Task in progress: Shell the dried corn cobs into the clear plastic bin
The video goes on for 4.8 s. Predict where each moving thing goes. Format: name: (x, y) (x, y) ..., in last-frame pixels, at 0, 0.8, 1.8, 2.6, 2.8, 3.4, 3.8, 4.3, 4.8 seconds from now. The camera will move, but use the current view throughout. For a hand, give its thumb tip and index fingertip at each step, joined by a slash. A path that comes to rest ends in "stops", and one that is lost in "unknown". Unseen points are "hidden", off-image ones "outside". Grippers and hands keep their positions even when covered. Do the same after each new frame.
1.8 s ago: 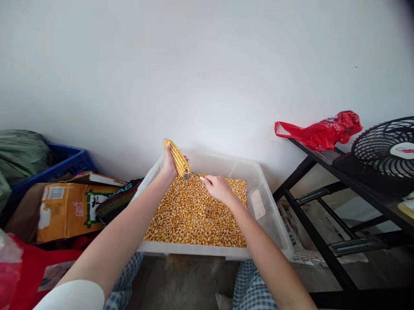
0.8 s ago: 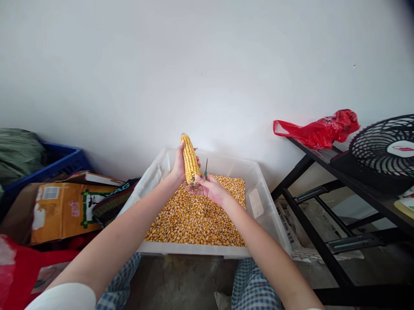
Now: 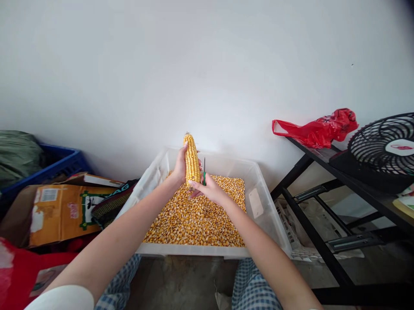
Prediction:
dried yellow corn cob: (191, 160) (193, 160) (177, 155) (178, 155) stops
green-handled metal pick: (204, 173) (205, 175) (198, 179) (197, 174) (198, 174) (193, 179) (194, 178) (195, 180) (204, 176)
left hand: (187, 146)/(200, 151) (189, 147)/(202, 152) (169, 139)/(183, 145) (172, 140)/(184, 146) (170, 140)/(183, 146) (173, 140)/(187, 146) (174, 139)/(189, 146) (182, 142)/(190, 149) (176, 141)/(187, 148)
right hand: (191, 184)/(194, 177) (191, 185)/(194, 175) (201, 175)/(197, 178) (200, 175)/(196, 175) (201, 174)/(196, 176) (196, 179)/(192, 184) (198, 178)/(195, 184) (197, 183)/(197, 190) (199, 176)/(198, 175)

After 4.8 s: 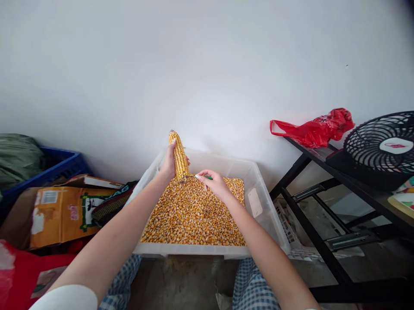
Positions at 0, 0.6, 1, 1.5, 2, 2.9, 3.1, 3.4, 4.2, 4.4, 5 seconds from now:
dried yellow corn cob: (179, 156) (180, 159) (182, 158) (182, 160) (183, 159) (192, 159) (186, 158) (186, 159) (189, 160) (192, 161) (189, 160)
left hand: (174, 142)/(186, 149) (172, 142)/(186, 148) (177, 143)/(188, 149) (174, 143)/(187, 149) (176, 143)/(189, 150) (189, 146)/(198, 154) (181, 143)/(192, 149) (181, 143)/(192, 150) (187, 145)/(196, 154) (193, 149)/(199, 156) (188, 145)/(195, 155)
right hand: (198, 176)/(197, 176) (207, 167)/(203, 172) (208, 167)/(205, 172) (213, 165)/(208, 171) (208, 168)/(205, 173) (196, 175)/(200, 186) (206, 168)/(204, 177) (214, 164)/(208, 171) (206, 167)/(203, 175) (203, 168)/(201, 177) (209, 167)/(204, 173)

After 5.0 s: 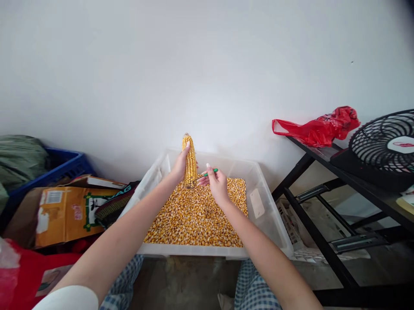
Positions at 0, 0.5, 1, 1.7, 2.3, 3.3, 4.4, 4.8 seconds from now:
dried yellow corn cob: (190, 160) (197, 162) (194, 161) (192, 156) (185, 156) (191, 156) (179, 151) (182, 154)
green-handled metal pick: (206, 174) (204, 178) (208, 174) (196, 186) (205, 174) (197, 187) (200, 183) (207, 173)
left hand: (189, 145)/(196, 155) (201, 153)/(203, 156) (197, 150)/(199, 155) (196, 149)/(196, 149) (182, 143)/(188, 149) (192, 146)/(193, 149) (176, 139)/(184, 144) (175, 141)/(186, 146)
right hand: (210, 167)/(205, 174) (205, 170)/(203, 179) (211, 168)/(207, 175) (192, 181)/(194, 190) (214, 167)/(207, 173) (194, 179)/(194, 188) (198, 175)/(198, 184) (215, 164)/(208, 171)

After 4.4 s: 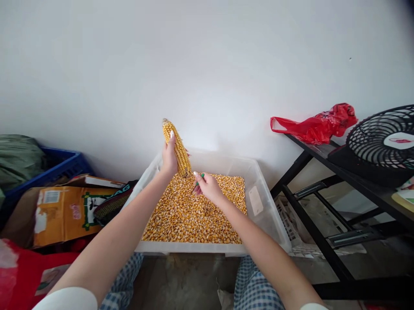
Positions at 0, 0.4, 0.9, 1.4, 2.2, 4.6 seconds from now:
dried yellow corn cob: (177, 149) (180, 152) (186, 158) (191, 159) (189, 158) (187, 158)
green-handled metal pick: (199, 181) (205, 170) (205, 176) (204, 176) (209, 173) (199, 176)
left hand: (174, 137)/(182, 142) (173, 138)/(184, 144) (179, 141)/(192, 148) (185, 144)/(196, 152) (185, 142)/(195, 151) (190, 145)/(190, 149)
right hand: (197, 173)/(197, 182) (213, 162)/(207, 169) (193, 177)/(196, 177) (191, 183)/(198, 181) (218, 159)/(210, 169) (203, 170)/(200, 175)

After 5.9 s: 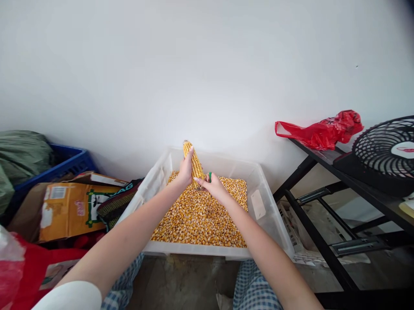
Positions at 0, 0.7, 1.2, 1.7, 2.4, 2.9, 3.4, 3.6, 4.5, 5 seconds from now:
left hand: (191, 149)/(196, 156) (188, 146)/(198, 155) (198, 150)/(203, 156) (195, 148)/(202, 155) (200, 150)/(204, 156) (200, 151)/(207, 160) (201, 151)/(205, 158) stops
right hand: (197, 179)/(207, 181) (203, 173)/(208, 178) (198, 180)/(204, 178) (202, 177)/(207, 177) (198, 182)/(201, 172) (200, 181)/(203, 169) (199, 179)/(201, 168) (200, 181)/(202, 168) (199, 181)/(202, 174) (197, 186)/(200, 176)

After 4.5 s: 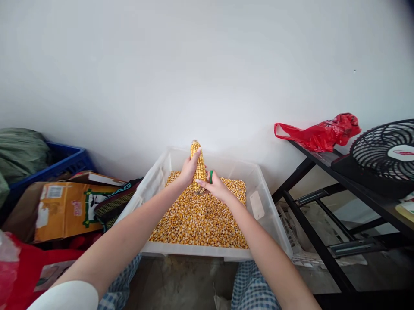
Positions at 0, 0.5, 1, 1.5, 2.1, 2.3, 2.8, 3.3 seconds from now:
left hand: (200, 151)/(201, 157) (202, 153)/(203, 157) (204, 154)/(203, 157) (205, 155)/(204, 158) (206, 157)/(204, 162) (207, 158)/(204, 163) stops
right hand: (199, 181)/(202, 175) (197, 186)/(200, 177) (196, 186)/(199, 177) (197, 186)/(199, 178) (197, 185)/(201, 178) (194, 188)/(201, 176) (194, 193)/(201, 178) (192, 194)/(201, 179)

